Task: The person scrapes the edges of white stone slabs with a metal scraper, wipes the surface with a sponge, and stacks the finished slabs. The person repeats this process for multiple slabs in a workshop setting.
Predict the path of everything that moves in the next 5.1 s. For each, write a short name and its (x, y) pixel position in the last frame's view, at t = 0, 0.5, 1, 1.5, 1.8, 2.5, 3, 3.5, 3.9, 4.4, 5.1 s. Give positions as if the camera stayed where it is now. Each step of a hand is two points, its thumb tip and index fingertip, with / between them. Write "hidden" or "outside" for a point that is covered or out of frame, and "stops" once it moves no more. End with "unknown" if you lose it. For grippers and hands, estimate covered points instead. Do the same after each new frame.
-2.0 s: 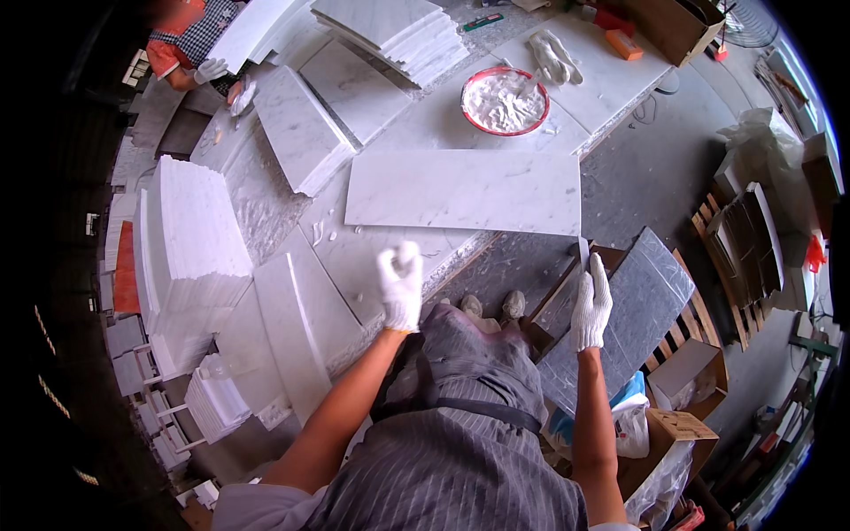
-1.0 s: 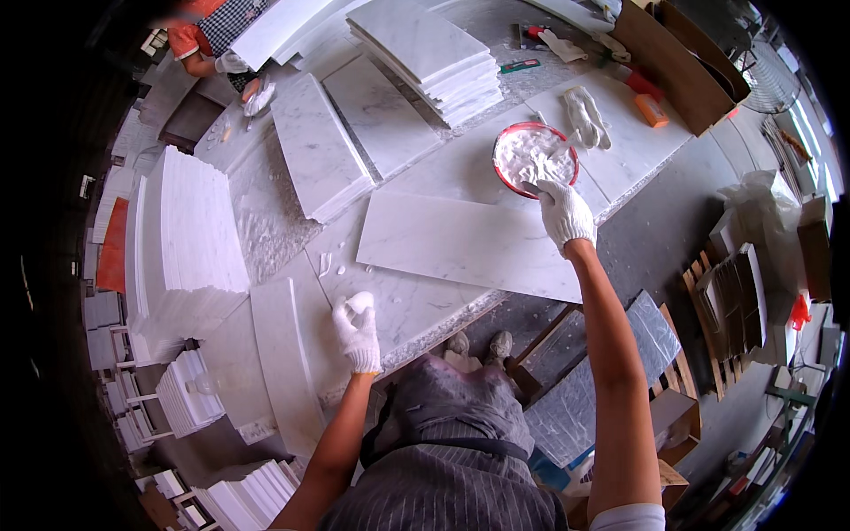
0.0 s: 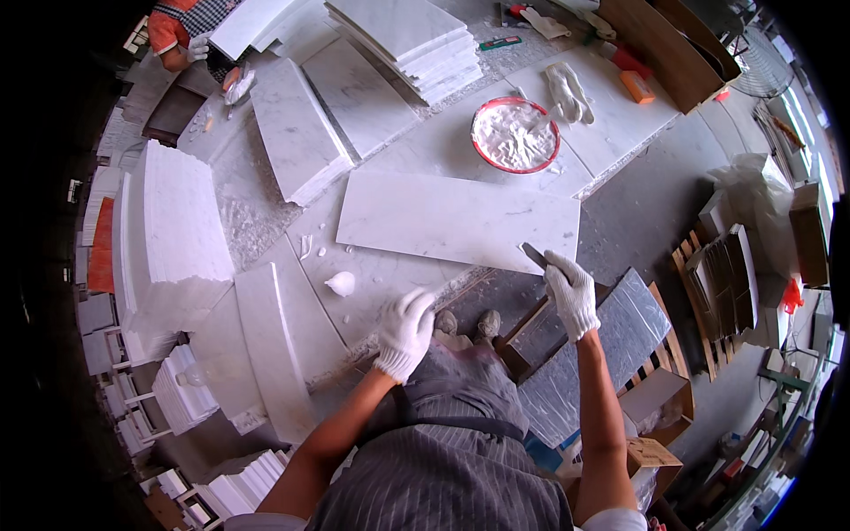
flat metal scraper blade: (535, 256) (540, 275) (541, 274) (591, 287) (583, 285) (525, 251) (522, 254) (520, 251) (515, 250) (510, 255) (508, 262)
left hand: (430, 313)/(429, 296) (474, 295)/(485, 262) (481, 292)/(485, 259) (512, 286)/(508, 251) (510, 276)/(505, 240) (460, 260)/(456, 233) (462, 258)/(459, 231) (461, 261)/(458, 233) (458, 259)/(457, 232) stops
right hand: (551, 270)/(546, 256) (551, 290)/(551, 277) (553, 292)/(558, 275) (587, 309)/(584, 294) (582, 306)/(579, 297) (547, 276)/(541, 255) (548, 271)/(535, 252) (546, 266)/(531, 245) (543, 267)/(527, 245) (545, 268)/(523, 247) (539, 267)/(518, 252)

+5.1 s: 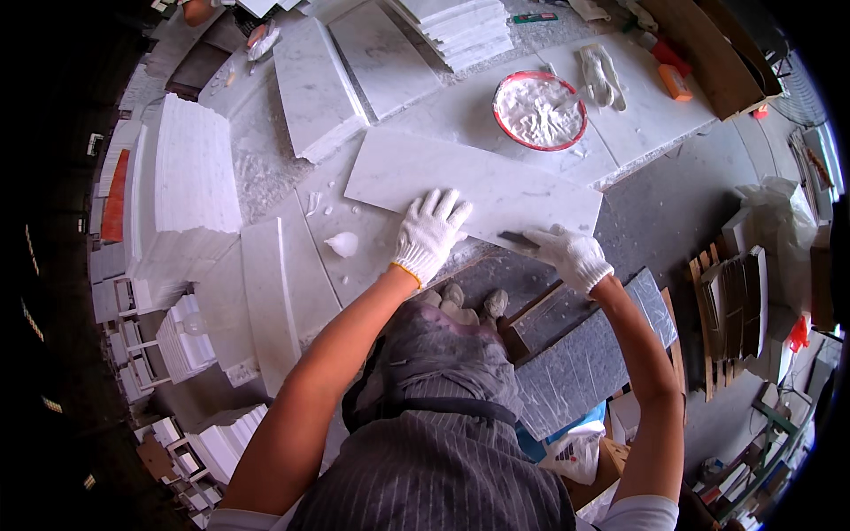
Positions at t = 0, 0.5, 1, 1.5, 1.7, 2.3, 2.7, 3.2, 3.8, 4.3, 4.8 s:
flat metal scraper blade: (518, 240) (523, 258) (538, 230) (530, 237) (539, 232) (525, 241) (521, 243) (520, 242) (516, 254) (519, 254) (480, 279)
left hand: (461, 234)/(466, 205) (463, 232)/(468, 204) (463, 231)/(468, 203) (463, 230)/(468, 202) (463, 230)/(468, 202) (464, 231)/(468, 202) (462, 230)/(467, 202) (466, 233)/(471, 204) (467, 229)/(469, 201) (472, 232)/(471, 202) (476, 271)/(479, 276)
right hand: (549, 250)/(530, 232) (557, 261)/(533, 245) (559, 256)/(552, 233) (543, 267)/(544, 245) (552, 261)/(553, 238) (535, 271)/(537, 248) (542, 270)/(537, 247) (557, 259)/(537, 240) (550, 268)/(534, 251) (522, 287)/(538, 259) (482, 307)/(493, 271)

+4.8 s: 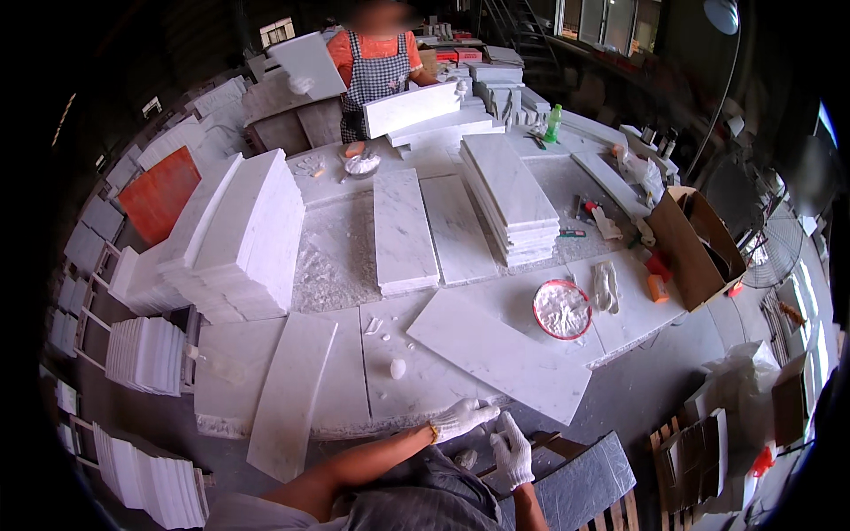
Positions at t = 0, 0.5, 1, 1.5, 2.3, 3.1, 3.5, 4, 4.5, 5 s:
flat metal scraper blade: (497, 418) (472, 433) (477, 457) (516, 434) (527, 436) (539, 453) (547, 404) (531, 397) (533, 398) (519, 417)
left hand: (497, 411)/(495, 417) (474, 431)/(469, 436) (449, 436)/(437, 436) (445, 446)/(444, 443) (437, 433)/(432, 429) (511, 426)/(534, 414) (495, 396)/(507, 382) (488, 392)/(503, 375) (490, 391)/(507, 375) (493, 402)/(495, 380)
right hand: (494, 439)/(507, 414) (474, 445)/(476, 433) (492, 451)/(494, 448) (510, 449)/(506, 444) (514, 449)/(515, 444) (527, 464)/(529, 459) (541, 424)/(553, 411) (530, 417)/(537, 405) (534, 416)/(541, 404) (518, 436)/(527, 424)

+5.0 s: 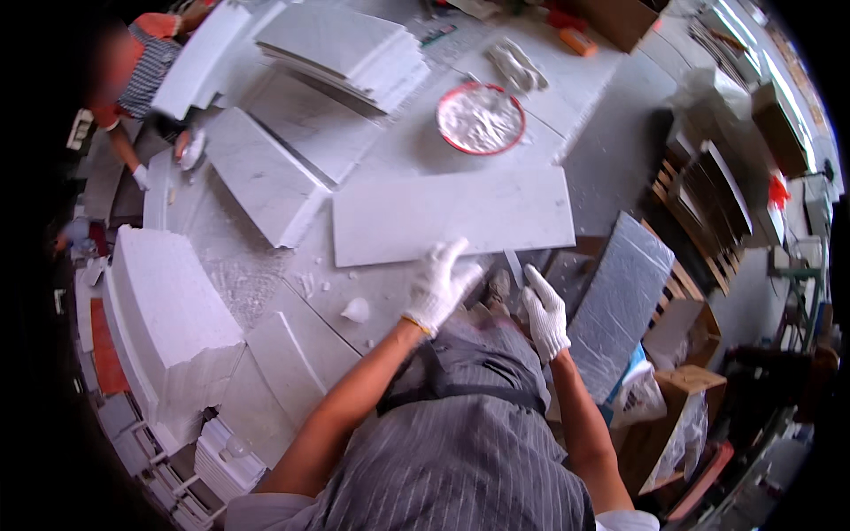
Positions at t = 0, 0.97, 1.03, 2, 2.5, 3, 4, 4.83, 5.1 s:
flat metal scraper blade: (515, 268) (532, 275) (545, 272) (511, 267) (504, 269) (498, 269) stops
left hand: (477, 270)/(463, 244) (485, 288)/(477, 293) (484, 281)/(474, 289) (477, 286)/(471, 288) (482, 298)/(477, 298) (482, 297)/(475, 292) (484, 296)/(477, 289) (485, 292)/(481, 280) (487, 292)/(480, 283)
right hand: (528, 291)/(530, 269) (543, 295)/(541, 288) (551, 293)/(549, 287) (519, 288)/(516, 285) (514, 289)/(509, 286) (503, 283)/(503, 274) stops

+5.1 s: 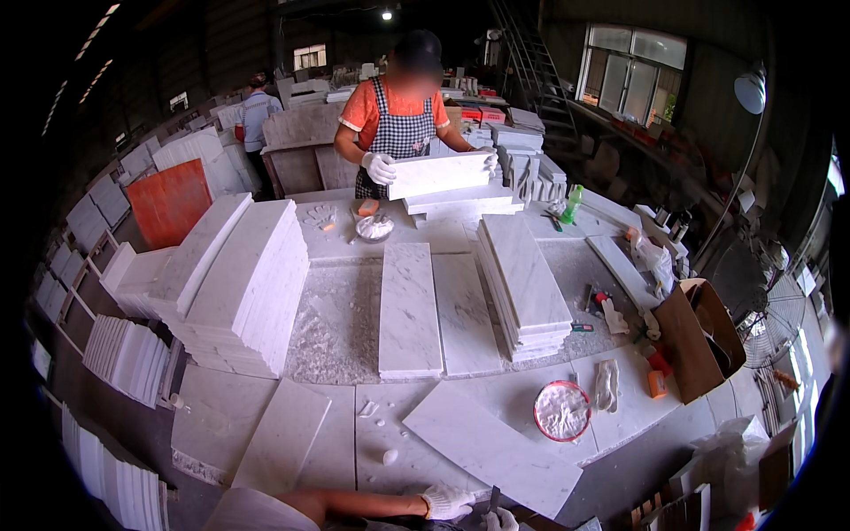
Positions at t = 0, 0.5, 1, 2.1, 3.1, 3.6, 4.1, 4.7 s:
flat metal scraper blade: (494, 499) (493, 500) (499, 503) (528, 526) (525, 494) (497, 498) (463, 492) (453, 504)
left hand: (470, 509)/(469, 501) (468, 509)/(471, 499) (467, 507)/(470, 502) (496, 514)/(515, 504) (478, 498)/(495, 486) (468, 511)/(467, 506) (467, 496)/(464, 502) (447, 484)/(445, 487)
right hand: (490, 508)/(493, 503) (489, 508)/(493, 504) (499, 517)/(501, 513) outside (521, 510)/(529, 501) (501, 514)/(508, 502) (460, 515)/(472, 497) (464, 522)/(462, 515)

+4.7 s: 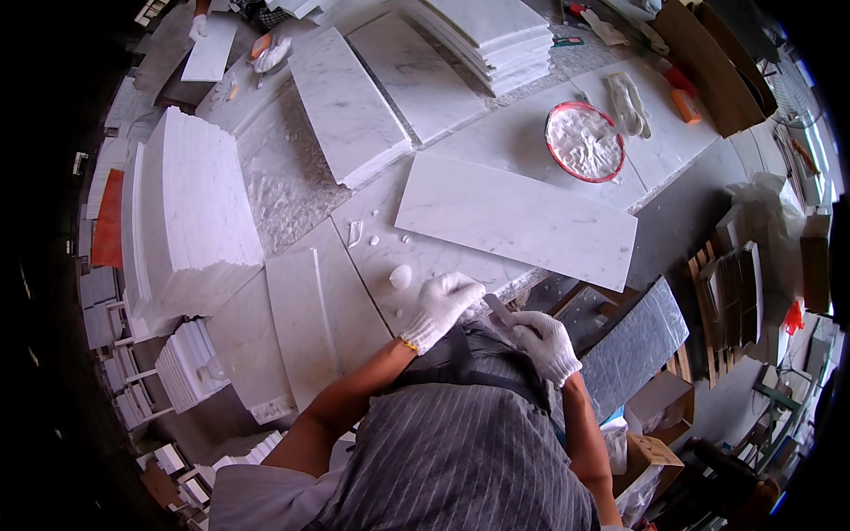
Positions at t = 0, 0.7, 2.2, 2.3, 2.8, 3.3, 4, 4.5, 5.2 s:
flat metal scraper blade: (499, 309) (521, 302) (567, 302) (571, 305) (575, 310) (587, 307) (600, 314) (601, 319) (601, 311)
left hand: (479, 287)/(480, 291) (331, 228)/(325, 216) (486, 179)/(482, 183) (474, 166)/(471, 170) (498, 209)/(488, 212) (480, 195)/(474, 200) (495, 231)/(490, 234) (584, 279)/(592, 275) (479, 210)/(480, 206)
right hand: (520, 330)/(515, 320) (531, 324)/(528, 317) (573, 328)/(570, 321) (576, 329)/(573, 322) (579, 333)/(576, 327) (591, 329)/(590, 320) (600, 337)/(599, 329) (603, 342)/(601, 333) (600, 333)/(599, 326)

